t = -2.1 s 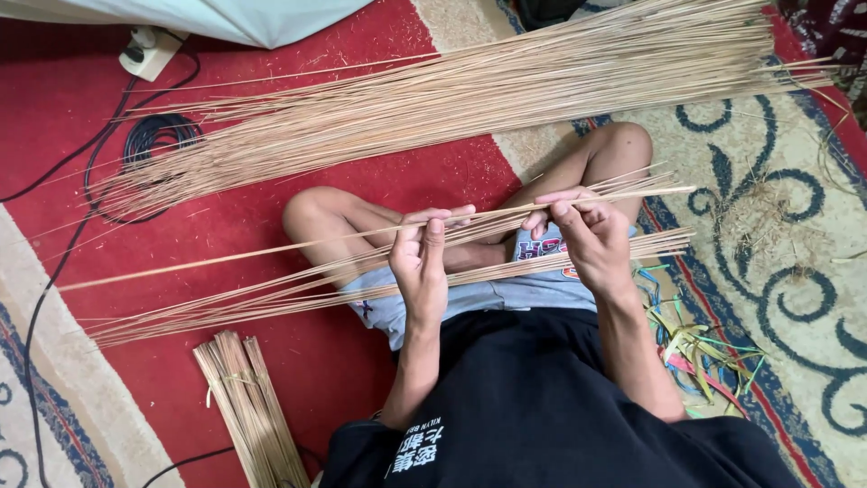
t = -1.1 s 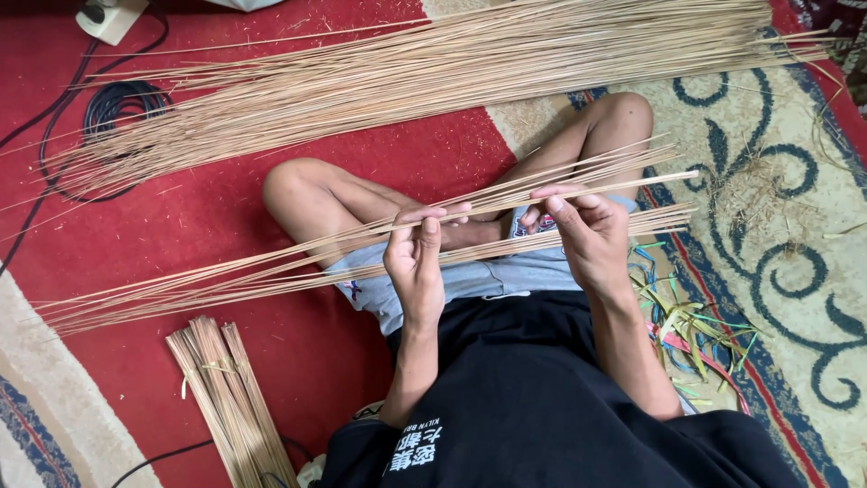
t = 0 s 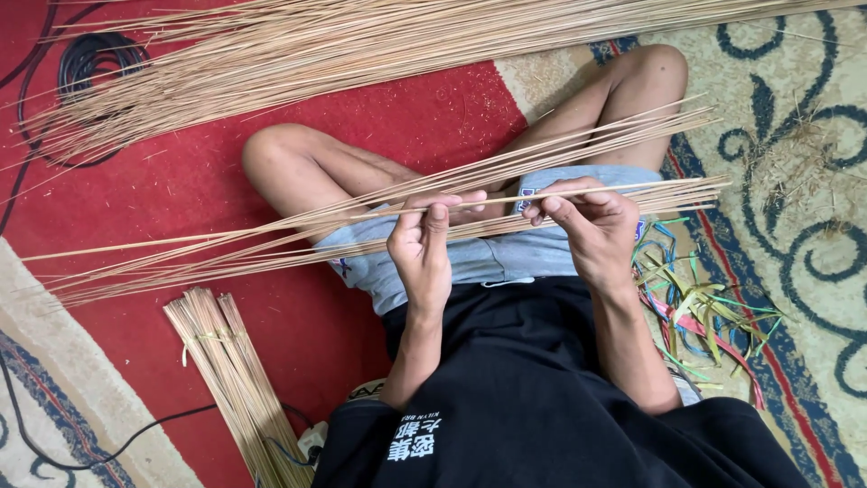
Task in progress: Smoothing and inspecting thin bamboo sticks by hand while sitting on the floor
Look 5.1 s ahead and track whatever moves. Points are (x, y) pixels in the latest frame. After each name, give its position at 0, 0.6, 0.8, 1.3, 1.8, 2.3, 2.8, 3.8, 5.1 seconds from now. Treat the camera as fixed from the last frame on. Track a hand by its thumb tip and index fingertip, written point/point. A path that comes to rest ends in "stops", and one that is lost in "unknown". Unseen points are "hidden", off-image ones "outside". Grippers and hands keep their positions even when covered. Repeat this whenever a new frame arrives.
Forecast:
single thin bamboo stick: (366, 216) (375, 223) (376, 242) (373, 237) (339, 225) (307, 228) (298, 230) (295, 227) (289, 246)
left hand: (439, 199)/(463, 202) (468, 205)/(463, 190) (489, 206)/(486, 203) (505, 212)/(504, 209) (480, 201)/(484, 198) (454, 202)/(460, 200) (442, 201)/(449, 200) (428, 197)/(431, 194) (445, 202)/(449, 201)
right hand: (544, 200)/(539, 192) (546, 191)/(536, 189) (555, 185)/(540, 195) (517, 209)/(524, 205) (540, 197)/(524, 197) (580, 182)/(555, 185) (570, 178)/(571, 176) (592, 176)/(561, 168) (542, 182)/(533, 192)

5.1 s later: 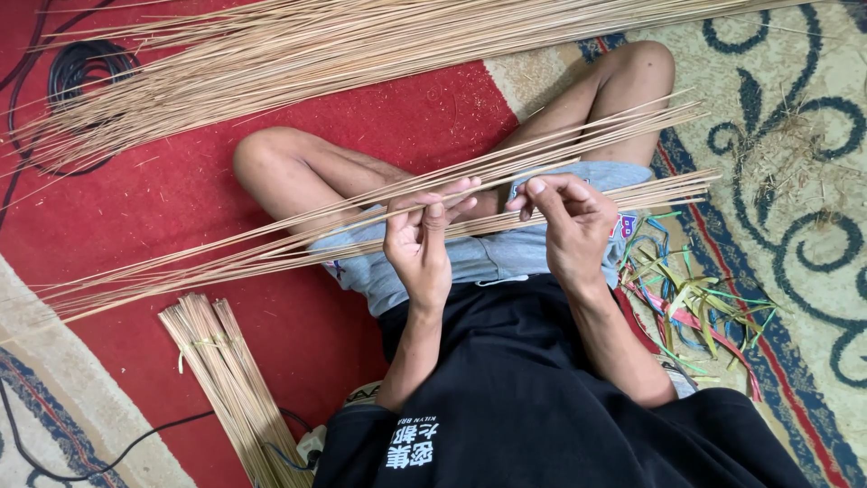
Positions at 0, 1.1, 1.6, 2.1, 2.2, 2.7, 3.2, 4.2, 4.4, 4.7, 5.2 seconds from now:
single thin bamboo stick: (278, 248) (276, 266) (276, 277) (275, 269) (275, 258) (275, 261) (275, 273) (276, 250) (276, 244) (277, 206) (328, 153)
left hand: (433, 200)/(438, 200) (431, 203)/(440, 204) (442, 210)/(452, 216) (441, 207)/(450, 211) (434, 205)/(441, 207) (432, 204)/(439, 208) (444, 205)/(454, 211) (431, 204)/(436, 205) (425, 202)/(430, 201) (436, 179)/(443, 179) (480, 112)/(484, 111)
right hand: (530, 179)/(522, 189) (569, 165)/(564, 166) (575, 172)/(570, 176) (541, 193)/(539, 197) (519, 208)/(521, 213) (558, 171)/(556, 170) (562, 168)/(557, 172) (544, 188)/(536, 206) (538, 192)/(562, 137) (589, 147)/(571, 152) (582, 107)/(565, 113)

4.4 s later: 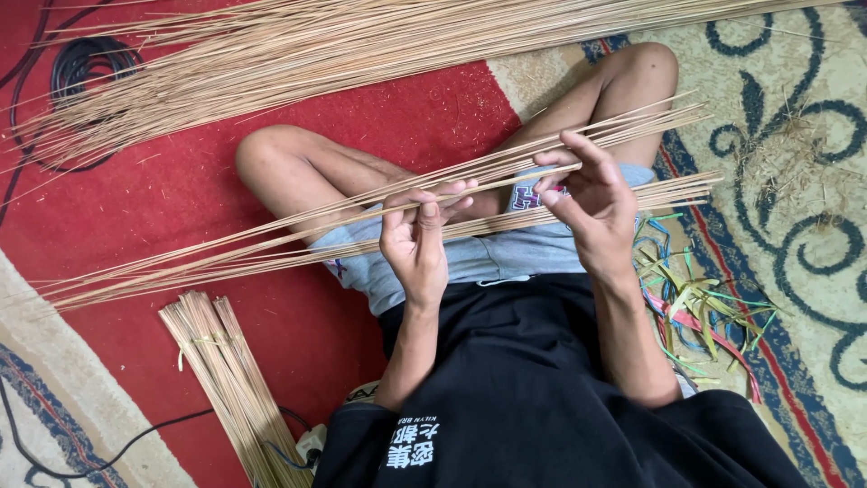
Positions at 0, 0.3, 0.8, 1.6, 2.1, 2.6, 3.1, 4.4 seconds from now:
single thin bamboo stick: (278, 240) (279, 202) (330, 150) (309, 138) (287, 141) (302, 167) (317, 210) (311, 193)
left hand: (426, 199)/(431, 199) (438, 176)/(445, 176) (483, 110)/(486, 109) (512, 78)/(520, 80) (490, 98)/(500, 95) (456, 101)/(487, 103) (481, 137)/(490, 132) (469, 150)/(489, 147)
right hand: (540, 191)/(564, 136) (591, 146)/(573, 151) (584, 106)/(567, 112) (564, 89)/(557, 90) (533, 95)/(522, 110) (511, 120)/(510, 123) (518, 126)/(512, 132) (524, 151)/(521, 146)

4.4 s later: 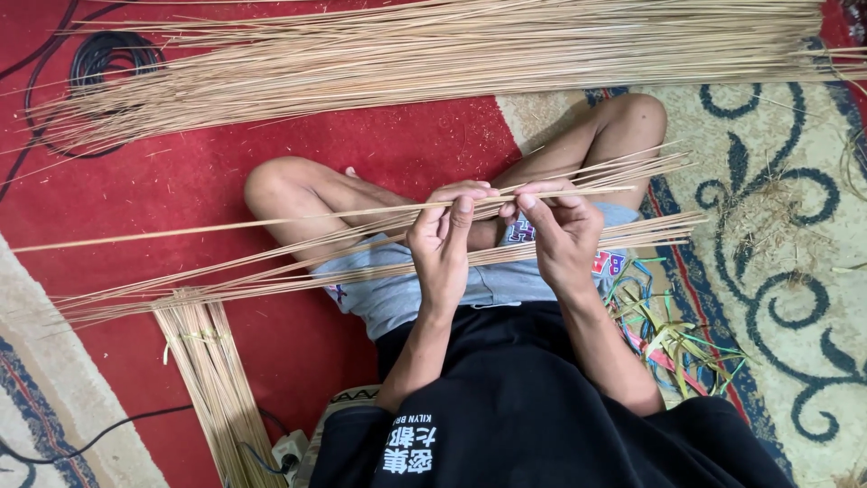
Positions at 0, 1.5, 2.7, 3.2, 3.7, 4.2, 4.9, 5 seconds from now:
single thin bamboo stick: (318, 217) (309, 220) (298, 239) (298, 240) (297, 231) (299, 214) (299, 229) (299, 229)
left hand: (469, 195)/(489, 194) (493, 203)/(485, 207) (482, 201)/(473, 205) (490, 201)/(481, 205) (489, 199)/(479, 203) (482, 200)/(473, 204) stops
right hand: (521, 196)/(518, 190) (522, 206)/(520, 200) (522, 205)/(517, 208) (520, 202)/(512, 206) (513, 204)/(504, 209) (511, 211)/(517, 191) (520, 206)/(523, 188) (512, 211)/(514, 196)

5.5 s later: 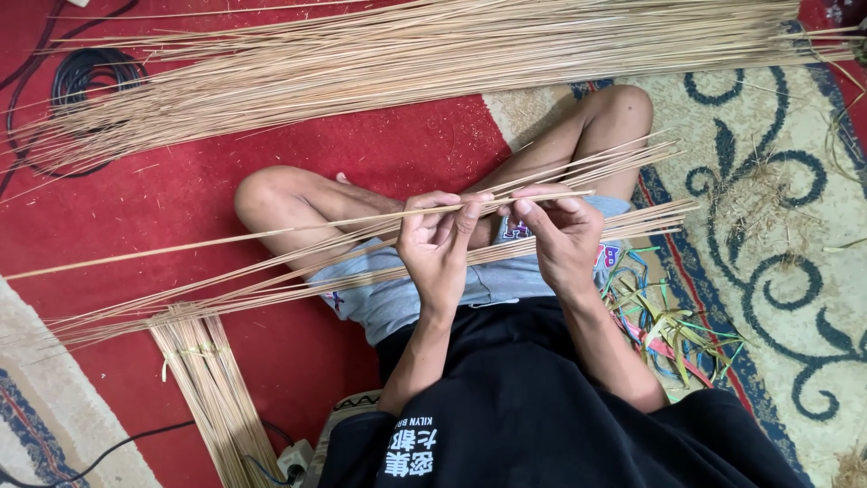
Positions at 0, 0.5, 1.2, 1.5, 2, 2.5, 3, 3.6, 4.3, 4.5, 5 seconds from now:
single thin bamboo stick: (284, 232) (270, 223) (267, 205) (297, 215) (364, 224) (370, 226) hidden hidden hidden hidden hidden
small loose bunch of bamboo sticks: (368, 232) (368, 232) (368, 232) (368, 232) (368, 232) (368, 232) (369, 231) (360, 221) (356, 222) stops
left hand: (480, 201)/(460, 201) (478, 202)/(446, 192) (411, 196)/(422, 185) (351, 208)/(367, 199) (266, 246)/(279, 252) (300, 243)/(311, 262) (401, 236)/(384, 203) (405, 214)/(410, 210) stops
right hand: (519, 202)/(517, 193) (540, 195)/(518, 194) (542, 186)/(534, 181) (595, 160)/(589, 157) (691, 139)/(693, 137) (666, 139)/(675, 137) (532, 205)/(533, 167) (516, 192)/(518, 188) (518, 188)/(522, 187) stops

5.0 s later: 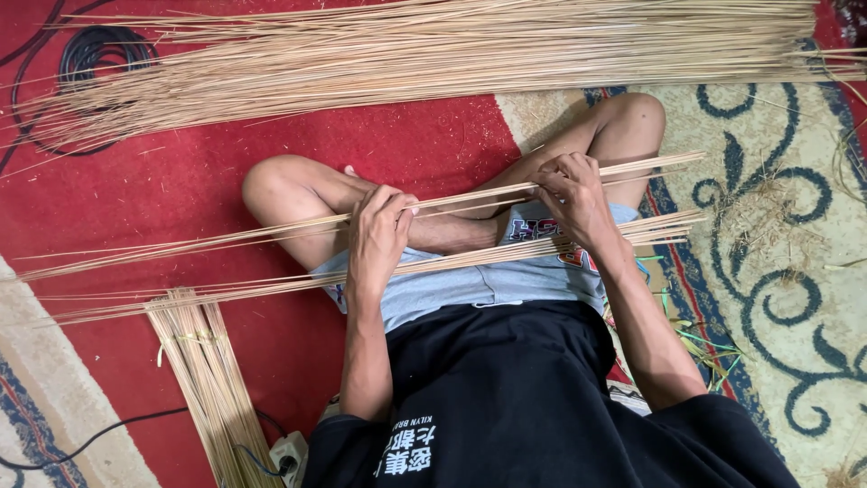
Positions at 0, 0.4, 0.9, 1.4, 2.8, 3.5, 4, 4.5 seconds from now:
right hand: (531, 189)/(533, 182) (530, 190)/(532, 184) (530, 192)/(529, 186) (528, 191)/(528, 185) (528, 192)/(533, 190) (528, 190)/(532, 183) (528, 189)/(531, 182) (520, 219)/(514, 180)

